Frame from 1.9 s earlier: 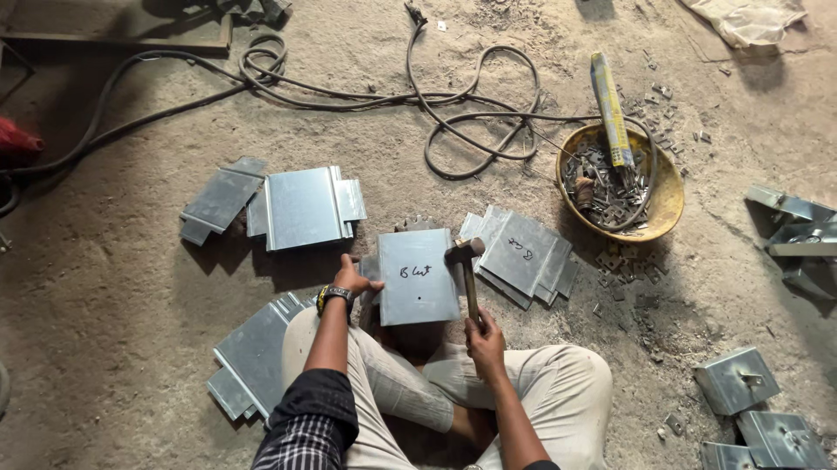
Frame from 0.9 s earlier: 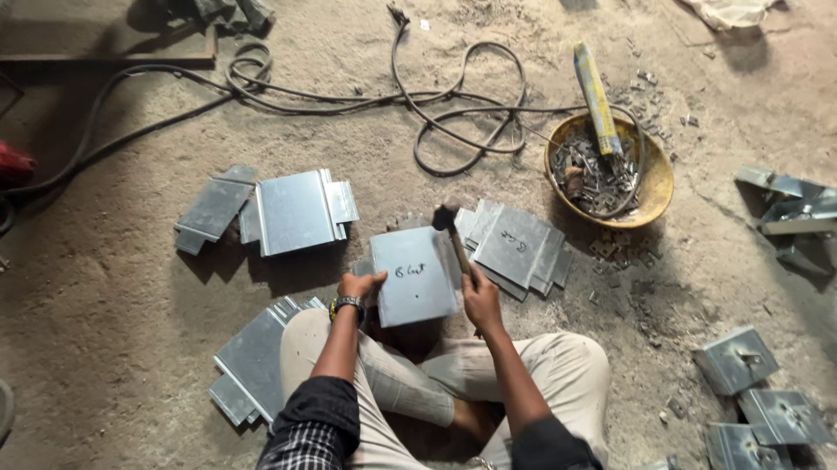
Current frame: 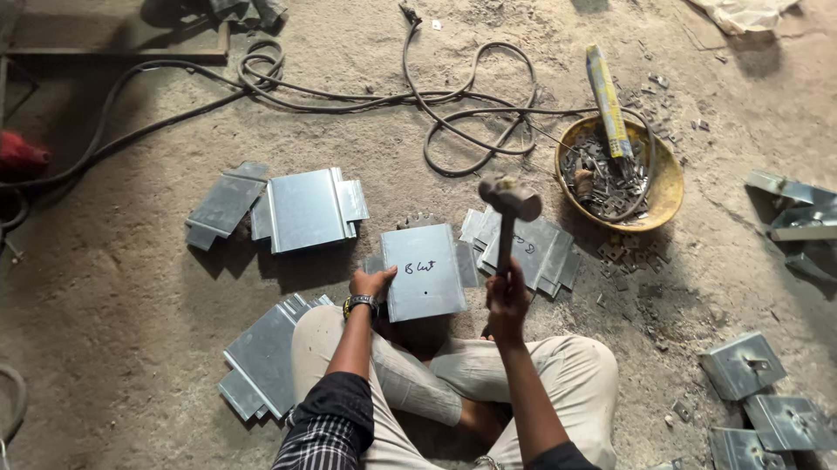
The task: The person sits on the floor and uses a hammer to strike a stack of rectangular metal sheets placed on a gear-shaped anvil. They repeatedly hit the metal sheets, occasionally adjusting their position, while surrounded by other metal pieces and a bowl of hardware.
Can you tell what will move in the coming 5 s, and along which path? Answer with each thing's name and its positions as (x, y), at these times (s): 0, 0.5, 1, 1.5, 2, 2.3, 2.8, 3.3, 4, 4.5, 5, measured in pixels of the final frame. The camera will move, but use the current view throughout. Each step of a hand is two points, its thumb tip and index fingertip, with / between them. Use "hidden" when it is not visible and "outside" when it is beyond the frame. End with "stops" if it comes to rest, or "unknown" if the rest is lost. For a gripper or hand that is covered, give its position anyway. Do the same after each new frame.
wooden-handled hammer: (506, 239) (509, 243) (523, 248) (499, 259) (485, 261) (483, 264) (506, 274) (510, 273) (485, 282) stops
metal sheet marked 'B Cut' with a dot: (422, 272) (421, 269) (421, 268) (419, 263) (418, 258) (417, 259) (417, 255) stops
left hand: (395, 269)/(364, 275) (394, 266)/(367, 273) (393, 263)/(369, 270) (392, 260)/(369, 266) (392, 252)/(369, 260) (392, 255)/(365, 261) (393, 249)/(360, 252) (393, 248)/(361, 252) (393, 245)/(361, 250) stops
right hand: (496, 280)/(500, 263) (505, 284)/(507, 265) (510, 286)/(511, 277) (502, 302)/(498, 290) (489, 296)/(486, 284) (482, 292)/(482, 278) (502, 308)/(501, 294) (504, 315)/(506, 298) (486, 314)/(481, 302) stops

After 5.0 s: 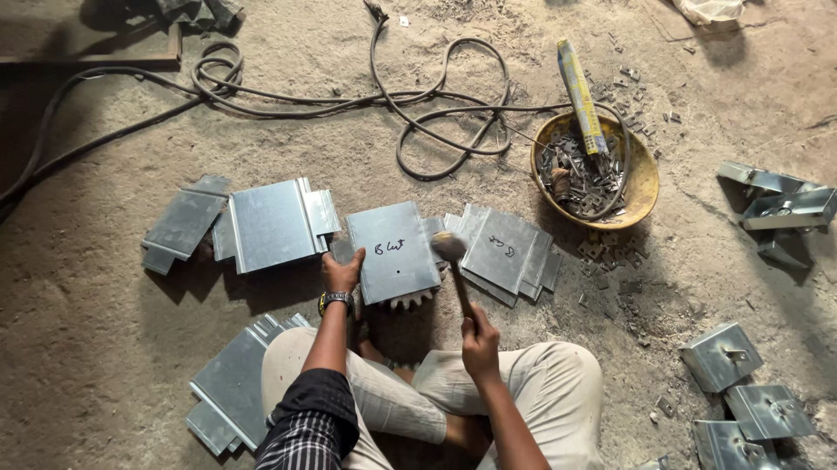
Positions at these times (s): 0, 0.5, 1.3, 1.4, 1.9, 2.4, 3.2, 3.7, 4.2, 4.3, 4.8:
wooden-handled hammer: (459, 282) (451, 289) (472, 297) (454, 292) (461, 287) (479, 269) (446, 269) (442, 271) (454, 268) (461, 265) (468, 257)
metal sheet marked 'B Cut' with a dot: (392, 252) (390, 250) (389, 248) (387, 244) (386, 245) (395, 270) (394, 275) (393, 274) (394, 276) (392, 277) (397, 284)
left hand: (364, 249)/(329, 253) (361, 247)/(330, 253) (360, 247)/(333, 254) (359, 244)/(330, 249) (357, 244)/(328, 248) (368, 268)/(335, 267) (367, 272)/(330, 275) (366, 272)/(334, 276) (366, 271)/(334, 277) (366, 274)/(335, 282) (369, 280)/(332, 283)
right hand: (466, 316)/(460, 303) (463, 324)/(461, 311) (478, 329)/(468, 325) (469, 329)/(467, 322) (472, 327)/(466, 322) (487, 314)/(481, 300) (458, 305)/(452, 296) (453, 307)/(454, 295) (470, 307)/(466, 293) (475, 313)/(470, 296) (473, 299)/(470, 280)

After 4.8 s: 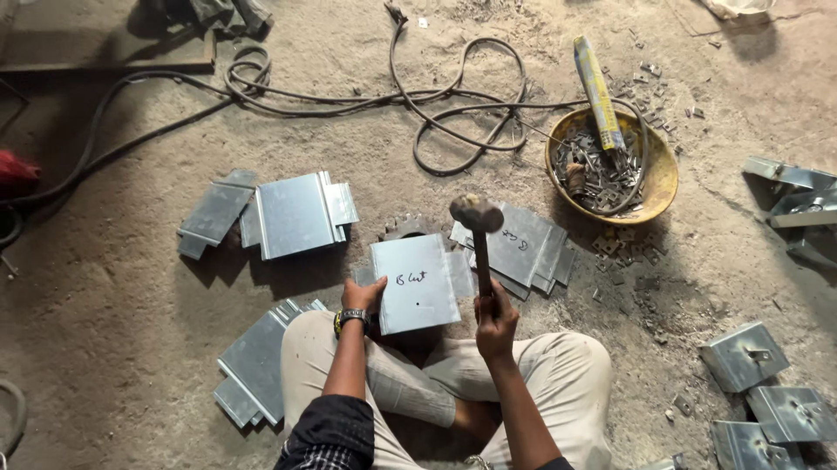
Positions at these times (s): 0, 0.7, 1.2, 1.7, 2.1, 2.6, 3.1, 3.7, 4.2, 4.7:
wooden-handled hammer: (481, 256) (465, 264) (467, 268) (479, 256) (464, 268) (483, 261) (461, 278) (467, 282) (476, 277) (484, 270)
metal sheet marked 'B Cut' with a dot: (415, 282) (414, 278) (415, 281) (418, 284) (412, 280) (386, 261) (392, 259) (401, 258) (408, 253) (405, 250)
left hand: (387, 277)/(352, 279) (386, 273)/(354, 277) (388, 275)/(356, 278) (390, 277)/(356, 282) (383, 272)/(351, 276) (359, 257)/(331, 267) (362, 253)/(332, 264) (376, 256)/(345, 264) (381, 250)/(353, 257) (378, 248)/(351, 256)
right hand: (486, 297)/(483, 278) (471, 299)/(470, 286) (476, 304)/(475, 290) (484, 293)/(481, 274) (473, 298)/(471, 285) (481, 299)/(481, 282) (468, 313)/(467, 294) (476, 322)/(473, 305) (486, 321)/(482, 305) (488, 316)/(488, 294)

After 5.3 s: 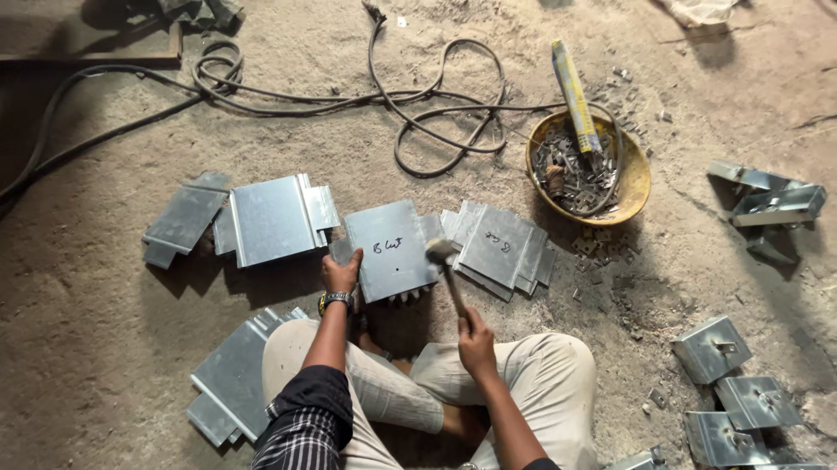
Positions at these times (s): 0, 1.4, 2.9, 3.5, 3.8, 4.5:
wooden-handled hammer: (452, 282) (489, 314) (470, 253) (455, 248) (479, 250) (469, 266)
metal sheet marked 'B Cut' with a dot: (391, 251) (394, 259) (393, 282) stops
left hand: (362, 247)/(336, 256) (422, 252)/(398, 232) (405, 268)/(397, 240) stops
right hand: (461, 317)/(454, 316) (479, 312)/(480, 319) (461, 287)/(466, 275) (455, 280)/(453, 264) (478, 301)/(481, 285) (466, 291)/(463, 283)

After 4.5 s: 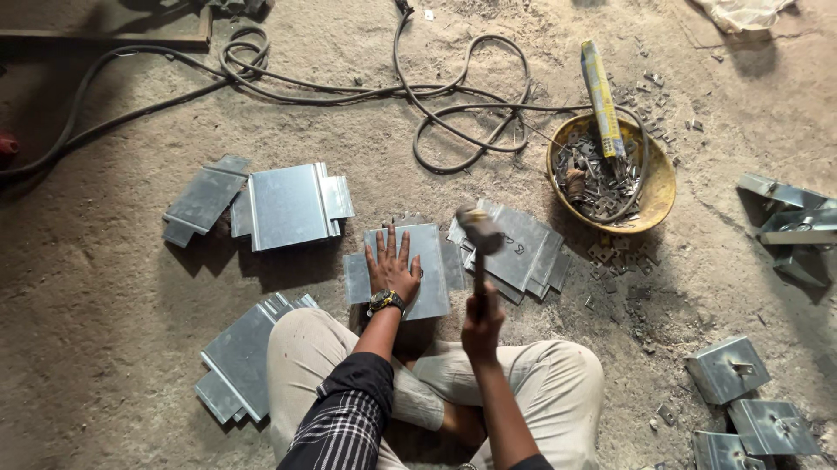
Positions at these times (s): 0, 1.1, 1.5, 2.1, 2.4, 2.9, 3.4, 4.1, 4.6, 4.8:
wooden-handled hammer: (480, 265) (456, 267) (463, 273) (455, 273) (502, 281) (451, 274) (461, 271) (473, 286) (450, 281) (478, 289)
metal sheet marked 'B Cut' with a dot: (404, 273) (401, 263) (403, 263) (403, 263) (403, 259) (402, 257) (404, 251) stops
right hand: (476, 289)/(473, 281) (466, 311)/(461, 293) (464, 308)/(468, 289) (463, 311)/(460, 294) (484, 315)/(487, 299) (450, 292)/(455, 293) (459, 291)/(459, 298) (468, 297)/(467, 298) (452, 296)/(458, 301) (473, 315)/(468, 310)

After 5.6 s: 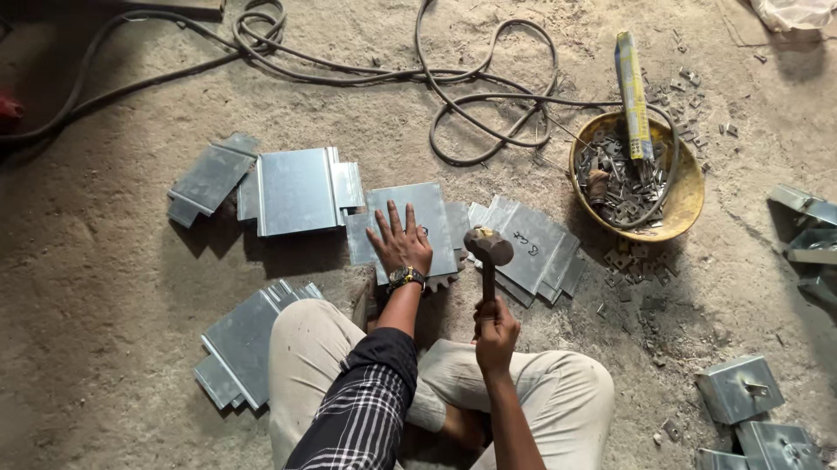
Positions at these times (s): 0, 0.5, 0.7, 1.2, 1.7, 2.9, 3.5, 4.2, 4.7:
wooden-handled hammer: (489, 278) (474, 286) (465, 287) (470, 299) (489, 294) (474, 287) (478, 284) (499, 291) (478, 277)
metal sheet marked 'B Cut' with a dot: (411, 232) (408, 233) (407, 236) (406, 260) (408, 247) (409, 236) (414, 248) (407, 240) (411, 239)
left hand: (418, 227)/(407, 202) (416, 228)/(405, 202) (416, 229)/(405, 205) (420, 253)/(404, 228) (379, 246)/(348, 252) (378, 230)/(345, 232) (383, 245)/(354, 245) (375, 240)/(351, 243) (373, 241)/(352, 246)
right hand: (488, 304)/(475, 311) (478, 308)/(464, 311) (469, 308)/(459, 319) (477, 315)/(469, 326) (483, 314)/(479, 325) (473, 309)/(467, 324) (476, 302)/(468, 315) (493, 318)/(485, 319) (479, 295)/(475, 311)

